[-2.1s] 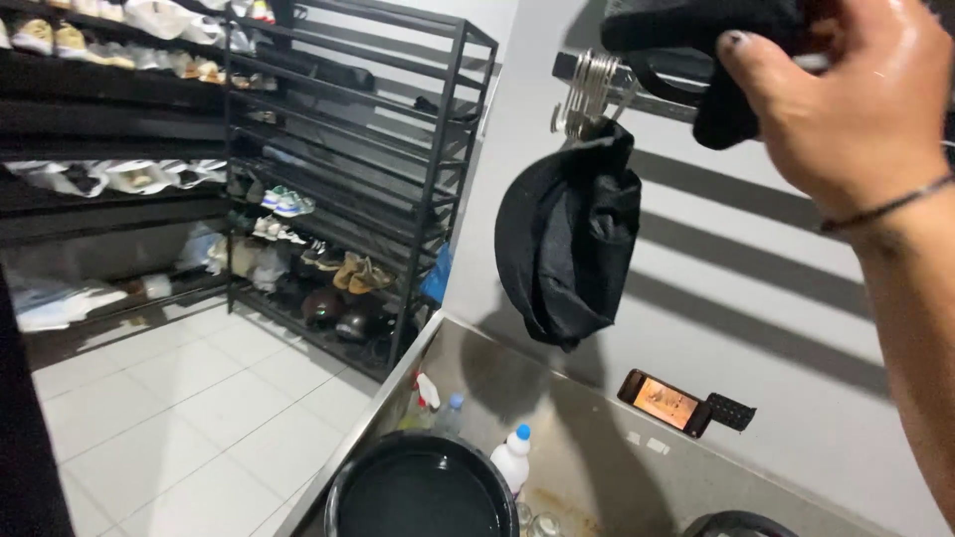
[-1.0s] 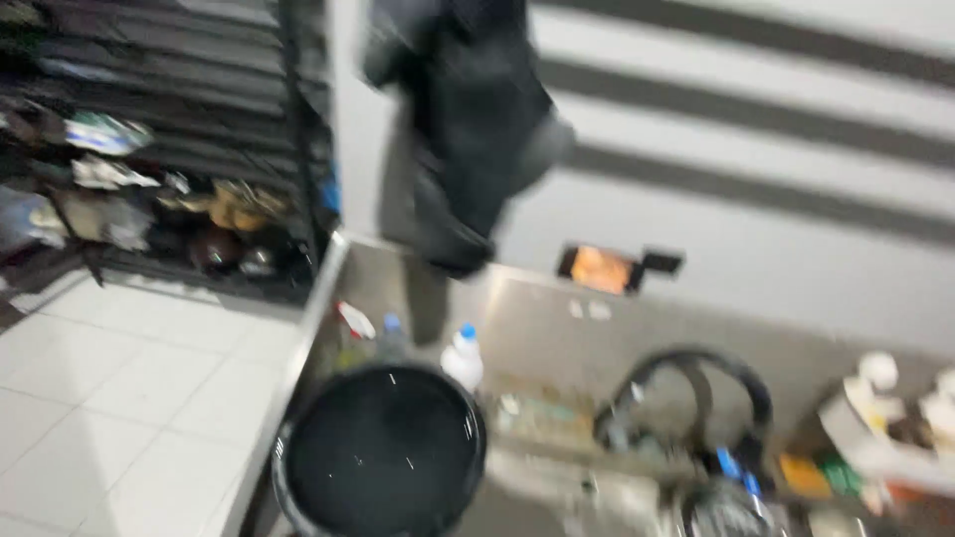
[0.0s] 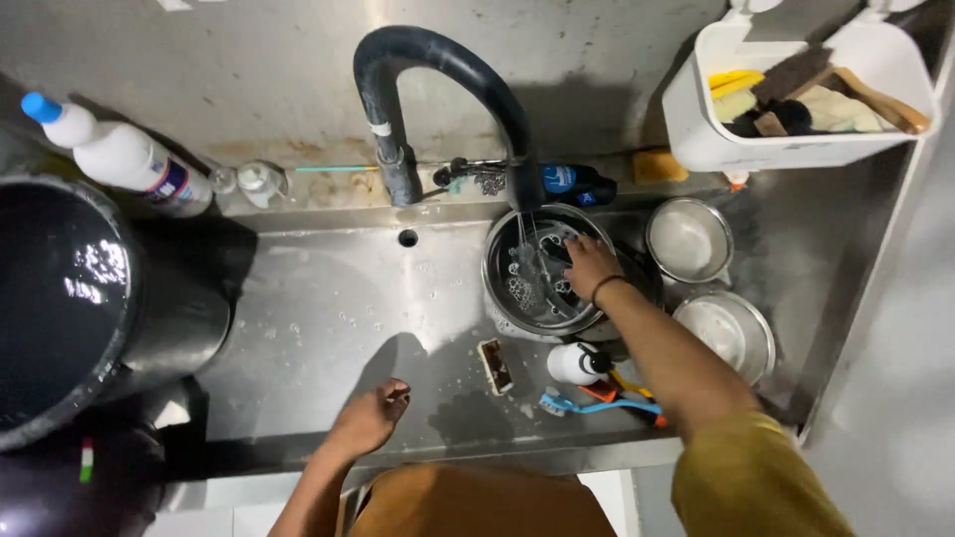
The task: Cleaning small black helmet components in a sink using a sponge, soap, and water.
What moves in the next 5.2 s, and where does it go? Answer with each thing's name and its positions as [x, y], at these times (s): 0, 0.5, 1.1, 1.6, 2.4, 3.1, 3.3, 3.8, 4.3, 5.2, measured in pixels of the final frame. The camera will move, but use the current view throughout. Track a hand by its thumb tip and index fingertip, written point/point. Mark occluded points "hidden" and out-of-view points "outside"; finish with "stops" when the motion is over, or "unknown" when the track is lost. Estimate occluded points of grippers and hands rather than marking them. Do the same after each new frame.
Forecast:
black helmet cheek pad: [555, 268] [571, 265] [431, 316] [383, 318] [757, 325] [766, 343] [662, 323] [386, 347] [376, 351] [380, 338]
white pump bottle with black nozzle: [576, 362] [576, 362] [576, 362] [576, 362] [576, 362] [576, 362] [576, 362] [570, 355] [575, 357] [467, 399]
left hand: [404, 396]/[406, 388] [457, 339]/[453, 329] [405, 310]/[409, 326] [332, 312]/[346, 332] [338, 358]/[340, 354] [379, 384]/[378, 376] [426, 357]/[425, 340] [362, 377]/[361, 379] [361, 399]/[368, 379] [390, 380]/[386, 375]
right hand: [566, 274]/[567, 245] [581, 267]/[581, 239] [450, 291]/[444, 311] [410, 298]/[410, 302] [768, 333]/[789, 328] [787, 357]/[782, 342] [699, 347]/[687, 319] [576, 345]/[595, 312] [600, 360]/[638, 332] [446, 355]/[438, 317]

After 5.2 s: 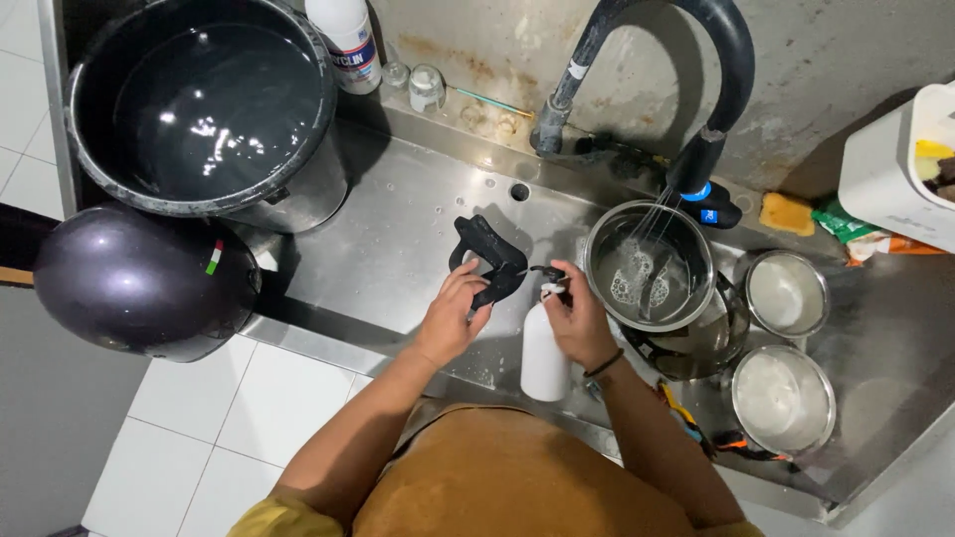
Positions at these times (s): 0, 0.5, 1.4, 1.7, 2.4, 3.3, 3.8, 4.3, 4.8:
black helmet cheek pad: [489, 263] [502, 274] [498, 270] [463, 277] [466, 291] [483, 297] [485, 302] [488, 285] [480, 289]
white pump bottle with black nozzle: [546, 346] [556, 314] [559, 356] [649, 365] [638, 351] [621, 315] stops
yellow-bristled scrub brush: [561, 333] [561, 333] [561, 333] [561, 333] [561, 333] [541, 273] [493, 262] [523, 321] [487, 274]
left hand: [489, 300]/[487, 294] [486, 325]/[481, 318] [488, 309]/[482, 300] [461, 316]/[449, 303] [456, 329]/[449, 320] [478, 322]/[478, 267] [491, 320]/[471, 268] [489, 305]/[463, 261] [485, 307]/[463, 262]
right hand: [548, 298]/[553, 262] [545, 266]/[546, 232] [559, 309]/[564, 274] [680, 369]/[715, 349] [634, 364]/[673, 347] [549, 272]/[558, 246] [492, 287]/[493, 267] [512, 301]/[511, 280] [494, 280]/[489, 258]

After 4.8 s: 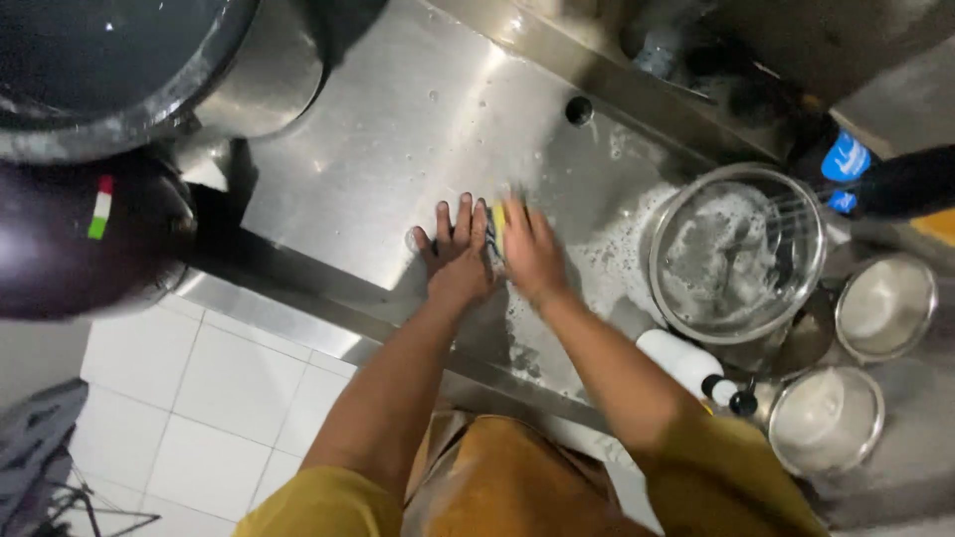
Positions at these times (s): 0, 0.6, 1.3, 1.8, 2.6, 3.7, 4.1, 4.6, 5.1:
black helmet cheek pad: [491, 243] [504, 247] [487, 240] [511, 250] [506, 229] [538, 237] [528, 238] [530, 217] [528, 239]
yellow-bristled scrub brush: [503, 224] [519, 190] [502, 243] [526, 305] [689, 245] [528, 304] [556, 232] [521, 261] [563, 201]
left hand: [493, 267]/[473, 203] [501, 269]/[483, 204] [498, 270]/[491, 203] [501, 272]/[499, 204] [484, 272]/[500, 245] [499, 268]/[517, 240] [498, 271]/[505, 255] [502, 264]/[506, 251] [504, 264]/[516, 242]
right hand: [511, 236]/[509, 206] [522, 221]/[525, 189] [508, 246]/[509, 218] [527, 291]/[527, 265] [688, 246]/[714, 223] [536, 284]/[541, 269] [561, 238]/[579, 213] [529, 272]/[536, 242] [552, 220]/[561, 196]

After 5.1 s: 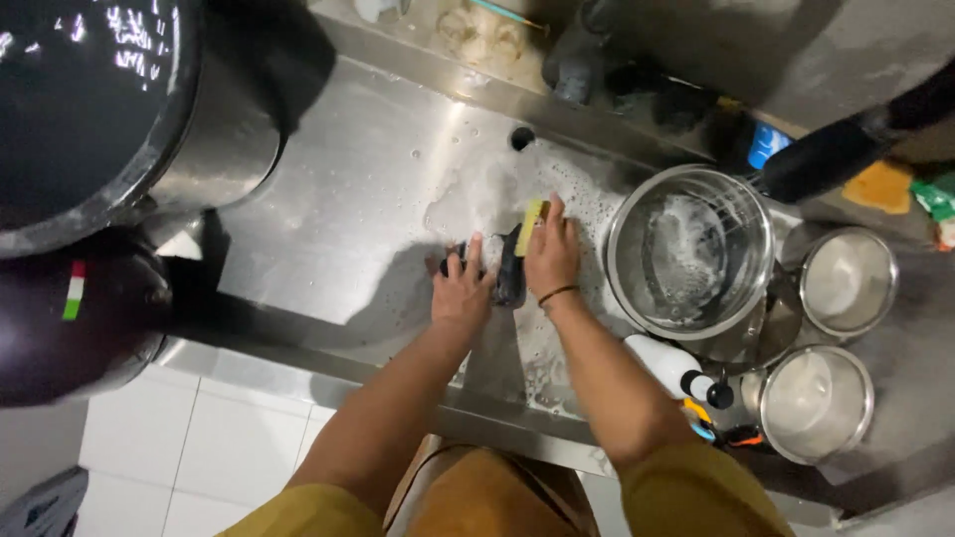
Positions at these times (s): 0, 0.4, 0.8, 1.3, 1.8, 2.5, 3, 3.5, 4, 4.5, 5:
black helmet cheek pad: [504, 268] [511, 250] [512, 248] [512, 240] [506, 257] [495, 249] [527, 235] [515, 253] [484, 256] [482, 254] [490, 267]
yellow-bristled scrub brush: [531, 228] [509, 275] [517, 300] [511, 258] [555, 320] [515, 205] [505, 294] [625, 274] [505, 234] [483, 274] [508, 308]
left hand: [485, 296]/[494, 273] [485, 297]/[501, 267] [488, 294]/[500, 262] [484, 290]/[498, 258] [483, 269]/[497, 257] [475, 220]/[496, 186] [430, 223]/[446, 209] [474, 255]/[490, 227] [473, 264]/[482, 215] [478, 252]/[477, 217] [458, 272]/[485, 236]
right hand: [524, 247]/[529, 223] [512, 282]/[513, 259] [518, 280]/[518, 257] [526, 270]/[526, 241] [572, 311]/[576, 282] [515, 223]/[529, 198] [502, 290]/[501, 262] [624, 284]/[640, 259] [513, 242]/[518, 210] [482, 287]/[480, 260] [513, 301]/[510, 273]

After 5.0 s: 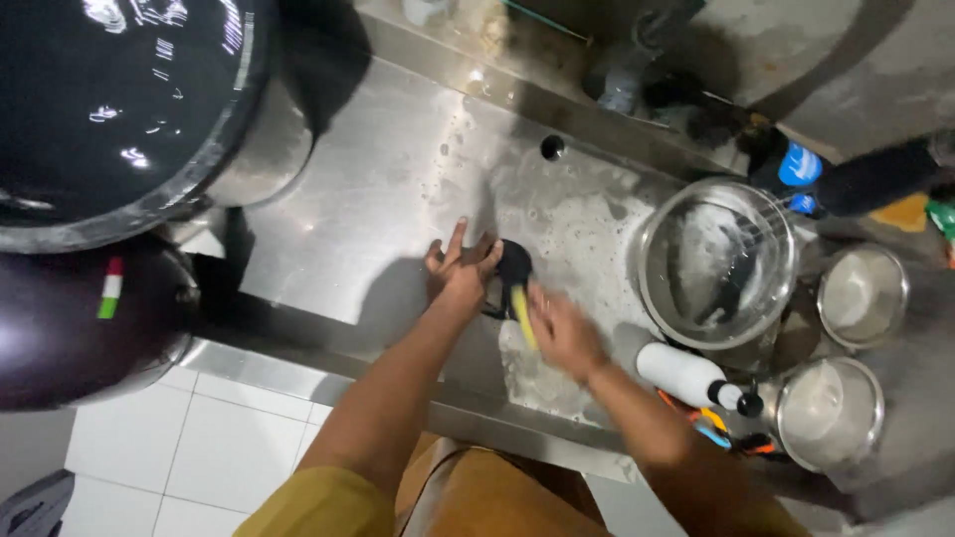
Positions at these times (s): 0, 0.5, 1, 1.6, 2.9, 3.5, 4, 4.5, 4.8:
black helmet cheek pad: [507, 274] [497, 289] [504, 284] [491, 286] [512, 292] [508, 297] [514, 281] [514, 296] [513, 286]
yellow-bristled scrub brush: [525, 316] [511, 259] [535, 332] [689, 255] [562, 334] [519, 242] [534, 331] [528, 244] [586, 342]
left hand: [475, 279]/[502, 243] [478, 280]/[499, 245] [474, 287]/[499, 249] [466, 289]/[477, 259] [471, 301]/[473, 296] [510, 318]/[504, 276] [511, 315]/[505, 266] stops
right hand: [530, 310]/[528, 281] [516, 263]/[520, 233] [529, 316]/[529, 290] [684, 247]/[714, 236] [570, 328]/[569, 307] [516, 248]/[525, 221] [518, 313]/[523, 288] [522, 260]/[531, 227] [573, 343]/[578, 320]

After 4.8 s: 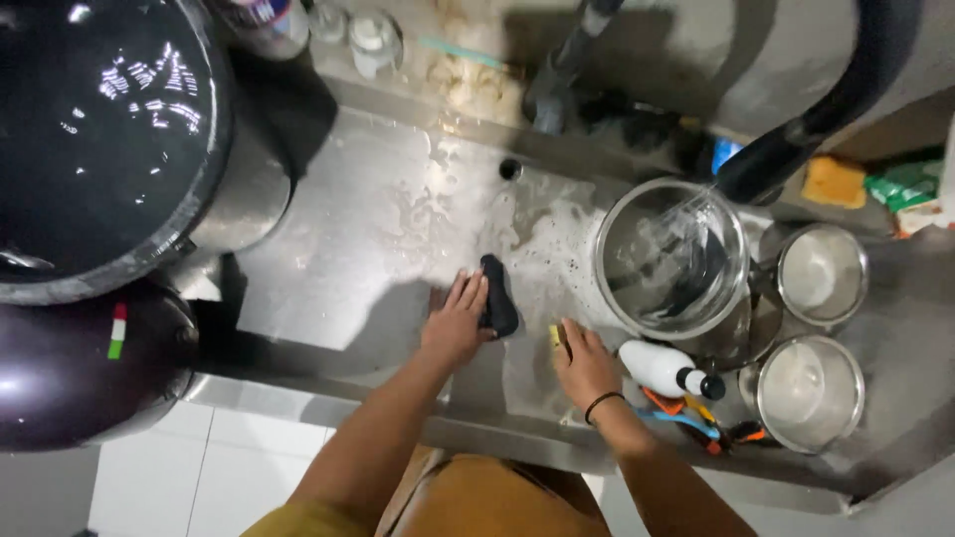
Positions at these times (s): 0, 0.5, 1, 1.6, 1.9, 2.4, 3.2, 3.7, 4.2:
black helmet cheek pad: [495, 298] [491, 274] [644, 238] [611, 255] [520, 265] [493, 238] [619, 265] [653, 261] [520, 260]
yellow-bristled scrub brush: [560, 342] [570, 352] [581, 362] stops
left hand: [493, 330]/[482, 281] [477, 301]/[454, 273] [452, 303]/[452, 284] [555, 244]/[537, 247] [480, 240]/[482, 240] [471, 243]/[465, 246] [421, 267]/[426, 270] [539, 256]/[532, 258] [484, 221]/[475, 232]
right hand: [557, 347]/[561, 325] [513, 276]/[522, 278] [642, 239]/[662, 221] [641, 254]/[674, 235] [569, 241]/[565, 247] [523, 237]/[512, 239] [652, 247]/[676, 233] [684, 266]/[711, 253] [566, 232]/[569, 222]

